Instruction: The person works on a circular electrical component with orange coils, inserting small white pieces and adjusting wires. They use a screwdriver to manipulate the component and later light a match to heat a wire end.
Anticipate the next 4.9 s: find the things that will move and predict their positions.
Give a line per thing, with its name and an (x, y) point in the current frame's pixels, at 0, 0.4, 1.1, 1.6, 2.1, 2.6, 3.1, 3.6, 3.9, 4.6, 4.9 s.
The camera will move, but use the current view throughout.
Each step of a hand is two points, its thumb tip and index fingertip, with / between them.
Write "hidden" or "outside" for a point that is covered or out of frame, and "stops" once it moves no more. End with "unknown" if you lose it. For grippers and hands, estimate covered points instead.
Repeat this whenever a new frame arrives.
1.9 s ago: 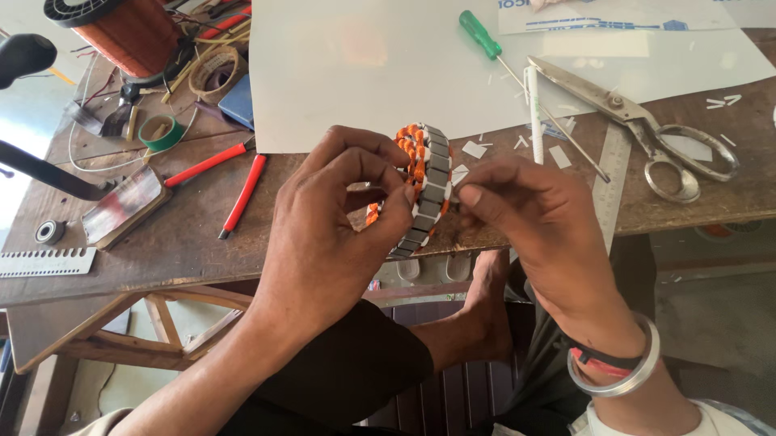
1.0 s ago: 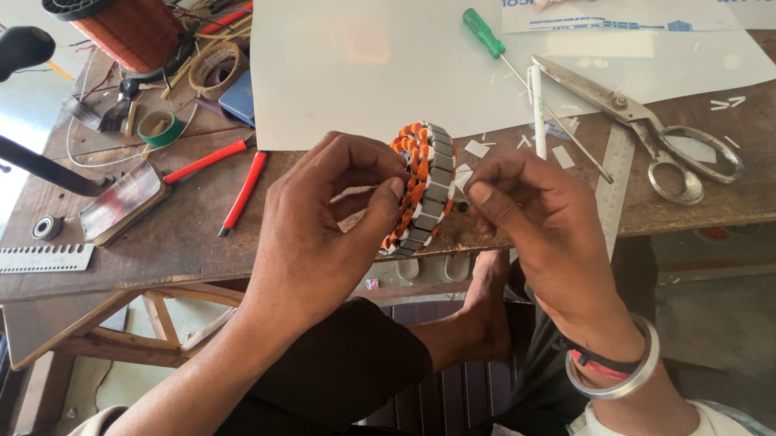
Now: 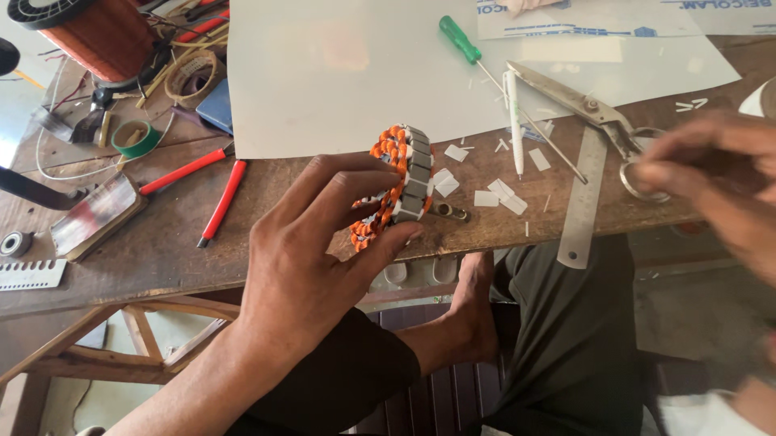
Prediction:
round motor stator with orange coils: (395, 188) (412, 188) (393, 196) (385, 194) (391, 206) (388, 200) (403, 191) stops
thin copper wire: hidden hidden (439, 251) (442, 240) (445, 230) (449, 219) (456, 201) (449, 194) (441, 196) (437, 202) hidden
left hand: (415, 226)/(392, 179) (419, 229)/(421, 159) (432, 258)/(445, 176) (451, 248)/(459, 219) (429, 242)/(417, 231) (439, 226)/(424, 210) (407, 198)/(403, 189) (412, 198)/(408, 188) (412, 200)/(405, 190) (405, 198)/(406, 181) (402, 194)/(404, 184)
right hand: (658, 178)/(657, 177) outside (446, 294)/(523, 94) (416, 306)/(474, 101) (470, 238)/(468, 214) (465, 233)/(462, 215) (480, 215)/(481, 195) (469, 202)/(465, 193) (460, 203)/(457, 196) (448, 209)/(445, 201) (445, 210)/(443, 197)

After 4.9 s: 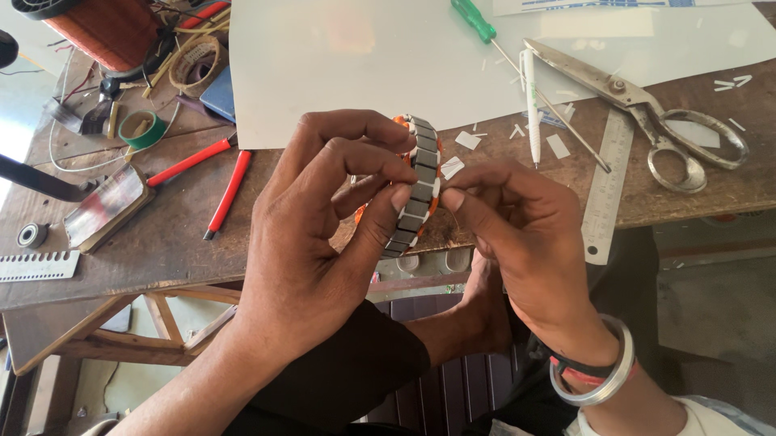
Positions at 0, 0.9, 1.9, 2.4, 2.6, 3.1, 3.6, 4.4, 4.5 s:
round motor stator with orange coils: (409, 184) (404, 185) (395, 187) (394, 189) (388, 188) (382, 185) (390, 185) stops
white pen: (532, 105) (532, 105) (532, 105) (532, 105) (532, 105) (532, 105) (532, 105) (675, 50) (649, 101)
left hand: (403, 190)/(405, 178) (400, 191)/(405, 177) (431, 228)/(423, 163) (408, 206)/(410, 183) (363, 218)/(387, 141) (377, 227)/(391, 155) (393, 225)/(395, 173) stops
right hand: (452, 203)/(451, 189) (456, 202)/(450, 183) (490, 199)/(495, 192) (475, 210)/(474, 201) (553, 178)/(560, 169) (616, 157)/(616, 161) (580, 105)/(594, 82) (603, 65)/(598, 54) (588, 109)/(581, 90)

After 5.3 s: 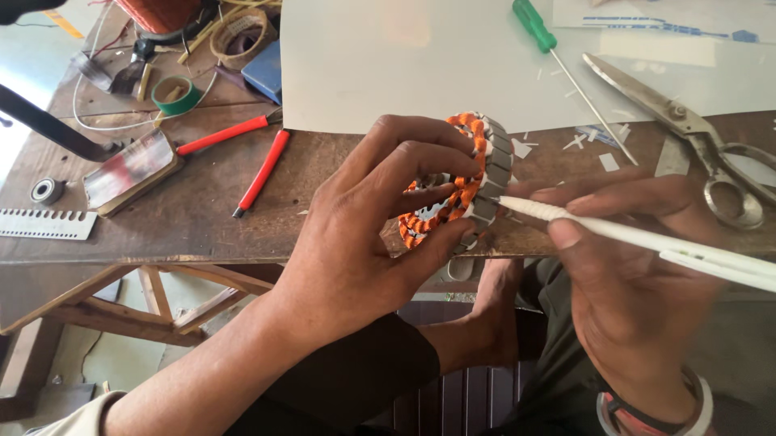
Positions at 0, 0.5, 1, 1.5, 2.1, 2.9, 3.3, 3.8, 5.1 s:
white pen: (643, 239) (629, 241) (628, 254) (624, 235) (593, 232) (766, 150) (607, 108) (533, 106) (533, 106)
left hand: (459, 228)/(465, 173) (469, 223)/(476, 169) (473, 223)/(477, 168) (473, 223)/(477, 168) (471, 221)/(475, 166) (466, 208)/(463, 201) (397, 128)/(393, 164) (119, 29)/outside outside
right hand: (557, 225)/(583, 216) (540, 219)/(566, 213) (530, 225)/(561, 208) (540, 216)/(563, 210) (539, 230)/(556, 215) (741, 155)/(710, 158) (589, 140)/(611, 142) (469, 241)/(477, 181) (488, 205)/(494, 197)

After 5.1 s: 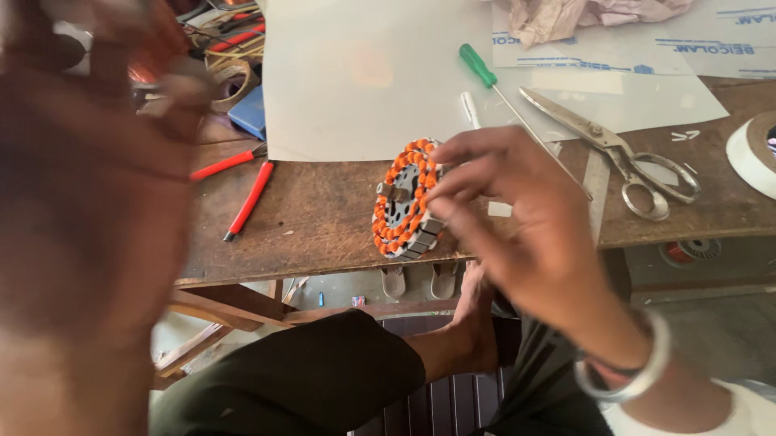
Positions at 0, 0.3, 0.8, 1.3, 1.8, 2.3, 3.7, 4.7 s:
thin copper wire: hidden (485, 177) (504, 184) (465, 193) (429, 201) (427, 203) hidden hidden
left hand: (76, 98)/(96, 103) (353, 159)/(364, 162) (401, 191)/(410, 185) (425, 218)/(430, 205) (414, 213)/(422, 203) (418, 215)/(424, 199) (421, 221)/(418, 209) (422, 220)/(422, 206)
right hand: (434, 203)/(437, 196) (588, 120)/(579, 128) (624, 138)/(631, 130) (566, 154)/(572, 144) (468, 211)/(447, 200) (447, 207)/(439, 192) (447, 246)/(453, 217) (447, 243)/(444, 216)

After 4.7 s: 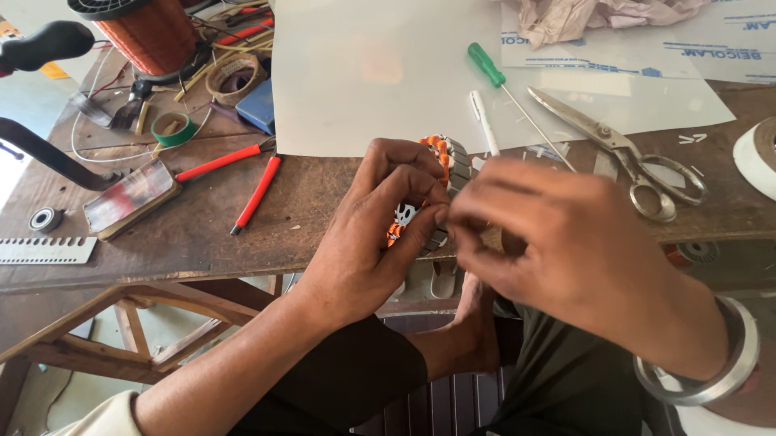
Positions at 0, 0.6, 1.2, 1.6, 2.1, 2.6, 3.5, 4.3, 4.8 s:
round motor stator with orange coils: (430, 194) (429, 194) (427, 195) (428, 195) (429, 195) (427, 194) (423, 197) (423, 196) (381, 190)
thin copper wire: hidden hidden hidden hidden hidden (472, 220) (506, 177) (566, 150) (491, 119)
left hand: (438, 215)/(438, 201) (435, 217)/(436, 203) (437, 217)/(434, 205) (439, 219)/(437, 204) (439, 220)/(440, 203) (443, 223)/(444, 205) (436, 213)/(433, 195) (414, 189)/(448, 138) (370, 185)/(325, 155)
right hand: (462, 238)/(460, 211) (458, 242)/(464, 215) (459, 243)/(463, 225) (451, 211)/(461, 211) (460, 244)/(465, 225) (507, 237)/(507, 224) (504, 239)/(492, 174) (518, 177)/(512, 157) (482, 125)/(481, 118)

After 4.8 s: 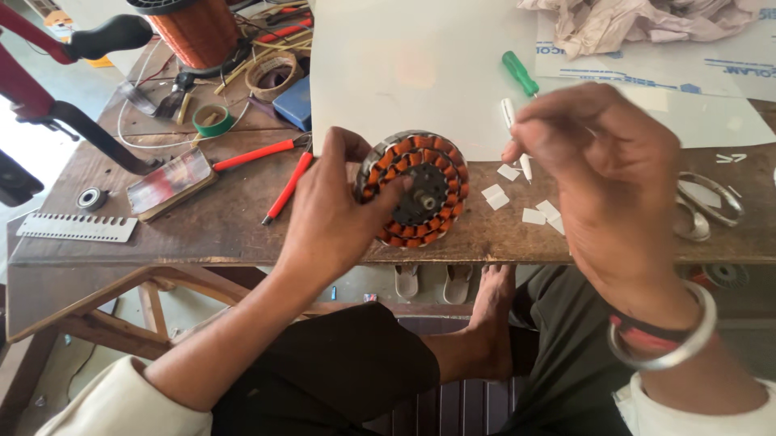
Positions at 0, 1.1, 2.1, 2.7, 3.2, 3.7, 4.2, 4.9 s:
thin copper wire: (533, 127) (434, 141) (433, 137) (440, 131) (441, 135) (454, 145) (447, 141) (428, 139)
left hand: (404, 185)/(361, 153) (402, 159)/(398, 118) (416, 152)/(416, 133) (424, 151)/(428, 124) (402, 131)/(407, 131) (410, 161)/(400, 126) (407, 164)/(394, 125) (388, 142)/(391, 122)
right hand: (524, 133)/(524, 126) (446, 152)/(448, 138) (445, 154)/(446, 139) (450, 148)/(451, 132) (465, 143)/(470, 134) (457, 145)/(466, 145) (442, 138)/(455, 136) (424, 137)/(429, 129)

